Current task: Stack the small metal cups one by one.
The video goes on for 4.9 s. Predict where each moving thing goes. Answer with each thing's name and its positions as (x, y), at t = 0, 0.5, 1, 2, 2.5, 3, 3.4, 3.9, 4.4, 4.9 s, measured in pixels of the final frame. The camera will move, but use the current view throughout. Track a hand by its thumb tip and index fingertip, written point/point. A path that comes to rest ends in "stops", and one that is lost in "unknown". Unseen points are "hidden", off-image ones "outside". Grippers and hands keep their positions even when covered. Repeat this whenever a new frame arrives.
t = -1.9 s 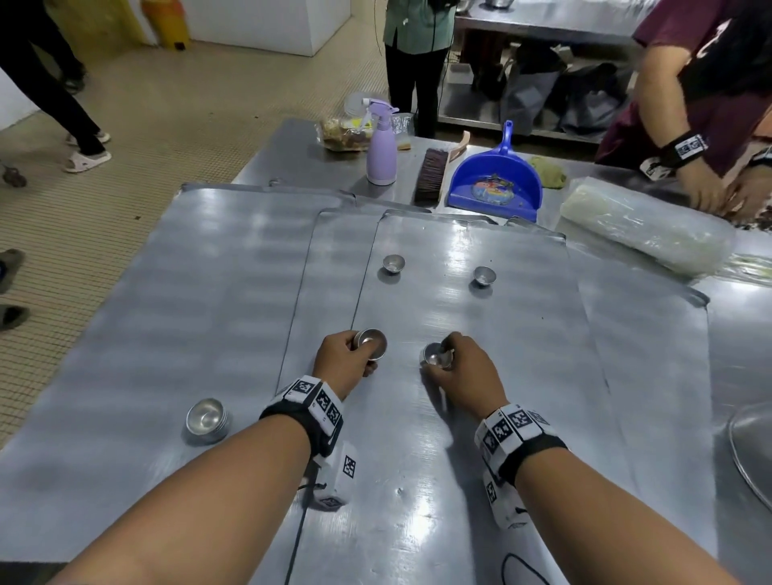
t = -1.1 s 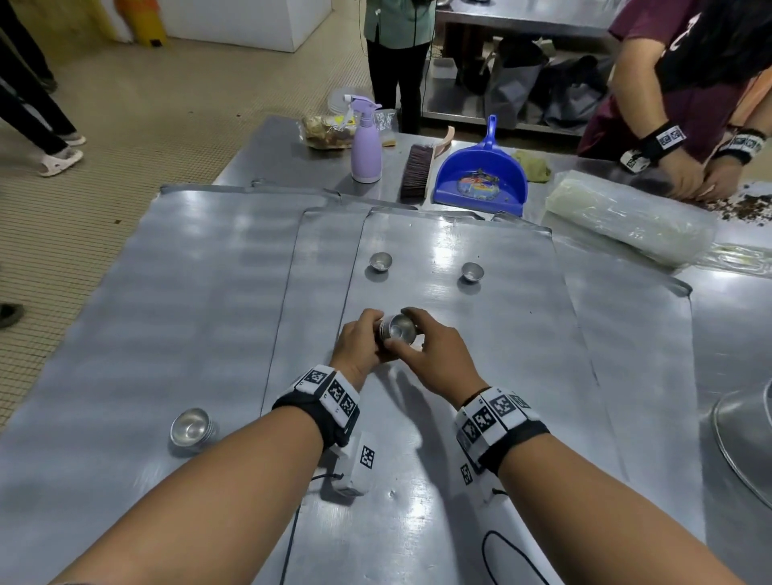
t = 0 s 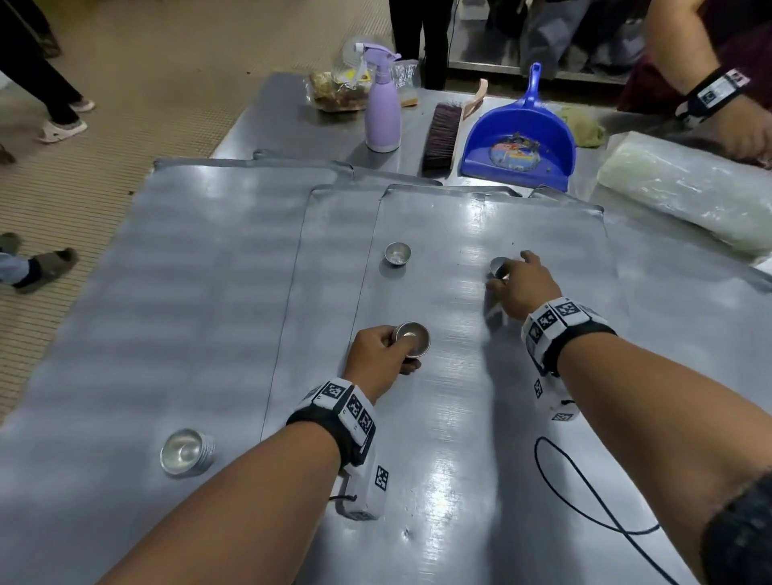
stack of small metal cups: (411, 339) (413, 337) (420, 345) (330, 329) (330, 331) (323, 351) (307, 381) (281, 399) (290, 406) (350, 445)
small metal cup: (501, 268) (480, 325) (461, 345) hidden hidden hidden hidden hidden hidden hidden
small metal cup: (397, 255) (397, 255) (397, 255) (397, 255) (393, 261) (398, 326) (328, 370) (281, 397) hidden hidden
stack of small metal cups: (186, 452) (186, 452) (186, 452) (186, 452) (186, 452) (186, 452) (186, 452) (186, 452) (187, 457) (230, 410)
left hand: (411, 340)/(413, 342) (413, 339)/(415, 342) (419, 327)/(423, 346) (330, 331)/(334, 336) (331, 332)/(335, 336) (325, 350)/(326, 351) (305, 367)/(311, 377) (238, 369)/(290, 393) (182, 448)/(199, 394) (223, 450)/(226, 425)
right hand: (495, 282)/(495, 279) (473, 330)/(482, 314) (443, 350)/(462, 320) (397, 266)/(408, 251) (390, 269)/(394, 275) (386, 339)/(396, 311) (311, 388)/(326, 342) (264, 431)/(274, 374) (263, 431)/(288, 387) (318, 465)/(352, 416)

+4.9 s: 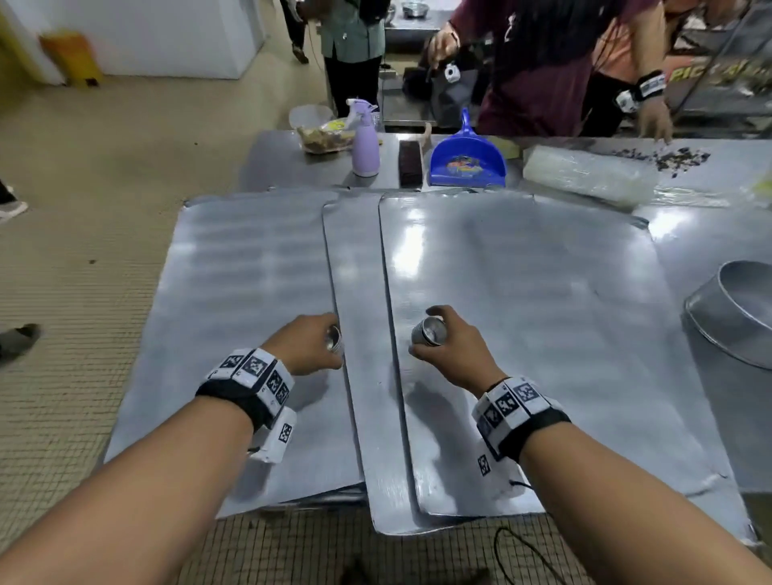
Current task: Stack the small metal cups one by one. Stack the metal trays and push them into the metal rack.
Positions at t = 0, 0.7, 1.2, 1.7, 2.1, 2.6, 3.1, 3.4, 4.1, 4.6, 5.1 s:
stack of small metal cups: (429, 332) (690, 356) outside outside outside outside stops
stack of small metal cups: (332, 338) (600, 342) (701, 348) (761, 368) outside outside outside outside stops
round metal cake pan: (738, 311) (738, 311) (738, 311) (738, 311) (738, 311) (738, 311) (738, 311) (738, 311) (756, 320) outside outside
left hand: (338, 360)/(336, 343) (617, 369)/(610, 345) (719, 374)/(714, 352) outside outside outside outside outside outside outside outside
right hand: (412, 348)/(425, 316) (662, 368)/(670, 347) (760, 377)/outside outside outside outside outside outside outside outside outside

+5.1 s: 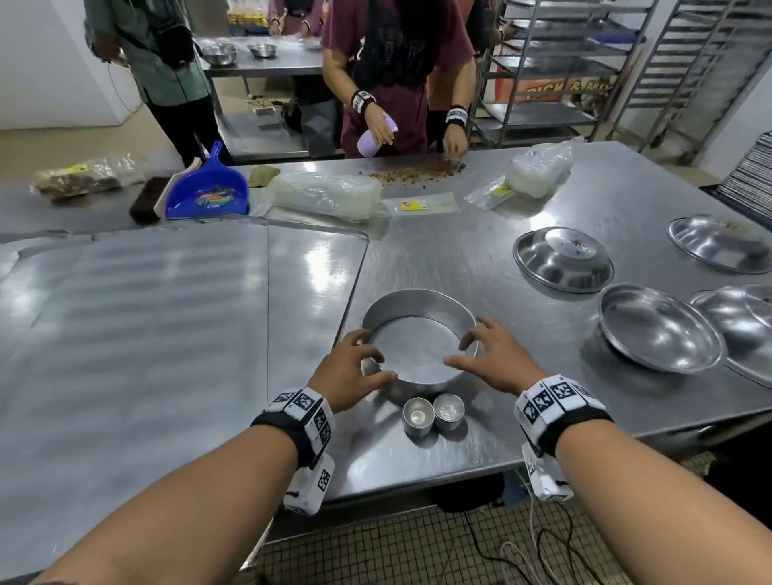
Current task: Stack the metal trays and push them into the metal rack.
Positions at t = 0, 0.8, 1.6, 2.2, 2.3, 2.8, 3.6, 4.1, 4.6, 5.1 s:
large flat metal tray: (147, 350) (147, 350) (142, 357) (208, 347) (210, 347) (218, 340) (209, 347) (218, 344) (183, 358) (155, 365)
left hand: (394, 375)/(383, 365) (74, 373)/(56, 354) (38, 373)/(27, 368) (119, 335)/(117, 325) (122, 337)/(120, 326) (127, 336)/(130, 320) (99, 366)/(106, 354) (101, 388)/(89, 381) (89, 487)/(97, 468) (47, 555)/(49, 537)
right hand: (446, 364)/(460, 353) (224, 349)/(253, 335) (233, 351)/(266, 336) (288, 368)/(317, 352) (288, 373)/(317, 357) (297, 372)/(323, 356) (291, 393)/(307, 374) (312, 395)/(327, 382) (179, 488)/(205, 477) (129, 574)/(164, 554)

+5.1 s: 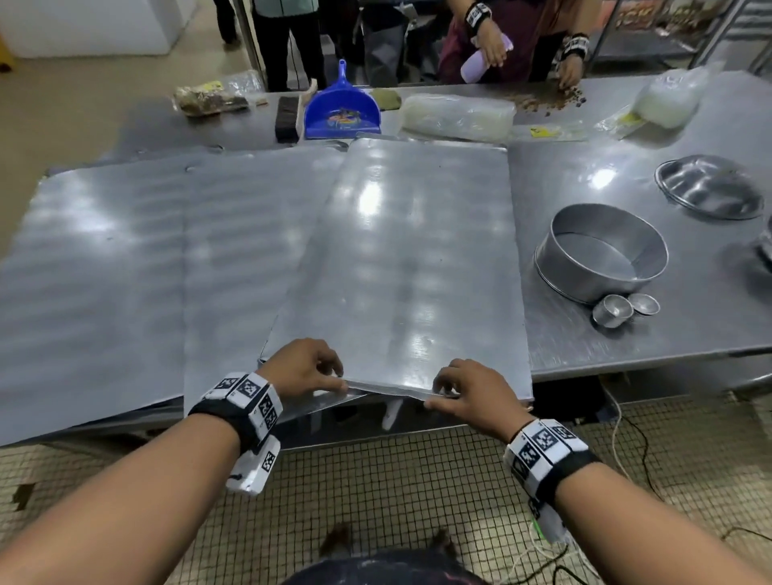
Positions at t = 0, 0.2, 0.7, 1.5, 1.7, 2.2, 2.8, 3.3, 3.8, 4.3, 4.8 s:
large flat metal tray: (413, 247) (407, 248) (403, 253) (429, 260) (440, 275) (416, 300) (404, 309) (407, 310) (410, 317) (396, 310) (247, 248)
left hand: (349, 387)/(340, 378) (347, 385)/(337, 381) (307, 337)/(290, 308) (312, 327)/(296, 319) (325, 344)/(312, 320) (304, 404)/(273, 389) (300, 421)/(267, 398) (299, 409)/(276, 389) (289, 394)/(273, 391) (277, 387)/(270, 383) (115, 356)/(104, 350)
right hand: (423, 403)/(437, 394) (422, 402)/(435, 400) (498, 363)/(524, 356) (529, 357)/(547, 341) (541, 378)/(563, 353) (531, 381)/(547, 363) (522, 385)/(531, 371) (526, 360)/(530, 356) (537, 365)/(538, 357) (535, 344)/(534, 347) (392, 266)/(418, 248)

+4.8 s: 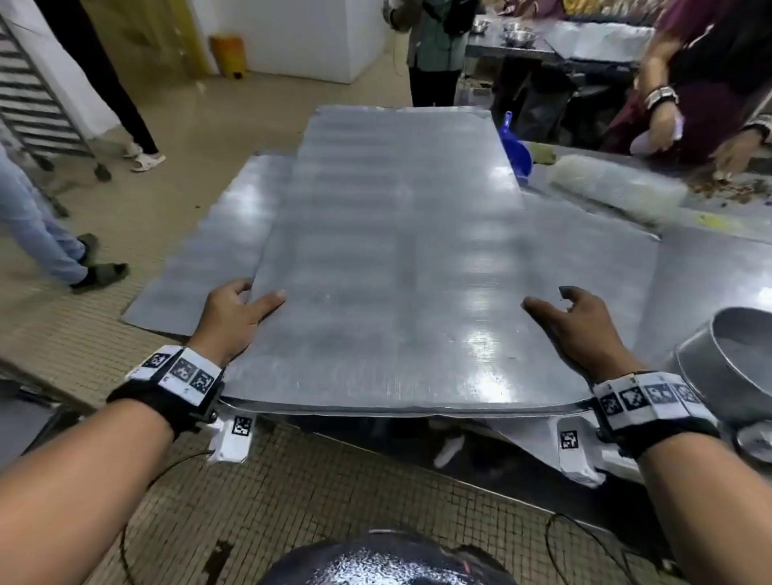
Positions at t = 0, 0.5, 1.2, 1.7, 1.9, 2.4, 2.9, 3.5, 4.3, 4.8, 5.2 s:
large flat metal tray: (405, 241) (234, 202) outside outside outside outside outside outside outside outside outside
left hand: (283, 292)/(277, 285) (90, 323)/(78, 322) outside outside outside outside outside outside outside outside outside
right hand: (526, 297)/(551, 290) (388, 220)/(392, 214) (169, 333)/(182, 324) (103, 376)/(113, 367) (65, 376)/(92, 357) outside/(23, 349) outside outside outside outside outside

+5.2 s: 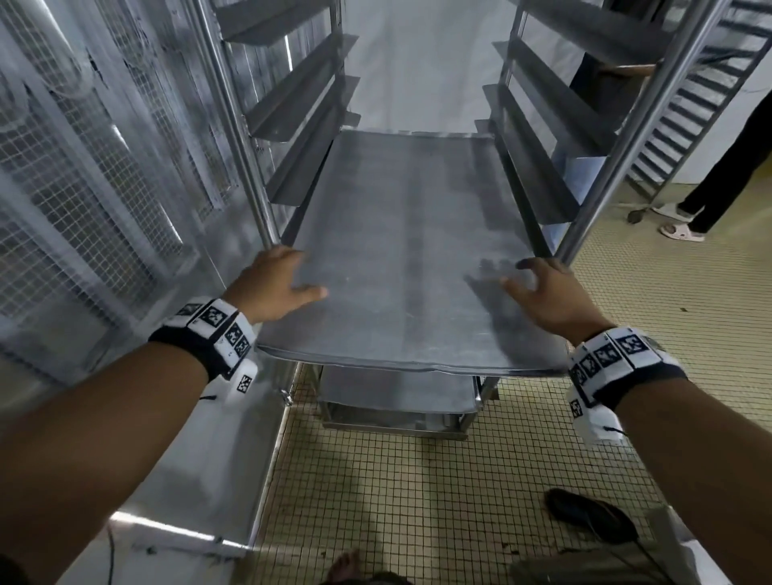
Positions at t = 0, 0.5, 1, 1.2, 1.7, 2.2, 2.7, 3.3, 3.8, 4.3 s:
large flat metal tray: (415, 235) (423, 243) (425, 230) (423, 219) (419, 205) (419, 182) (419, 164) (522, 224) hidden hidden
left hand: (325, 292)/(309, 256) (392, 375)/(385, 330) (392, 342)/(385, 317) (393, 327)/(386, 304) (388, 316)/(383, 296) (391, 283)/(386, 268) (397, 256)/(392, 245) (663, 475)/(640, 462) outside outside
right hand: (500, 279)/(518, 267) (437, 372)/(441, 333) (439, 343)/(439, 328) (437, 328)/(438, 308) (440, 315)/(443, 298) (440, 282)/(442, 270) (438, 258)/(438, 248) (744, 561)/(744, 573) outside unknown

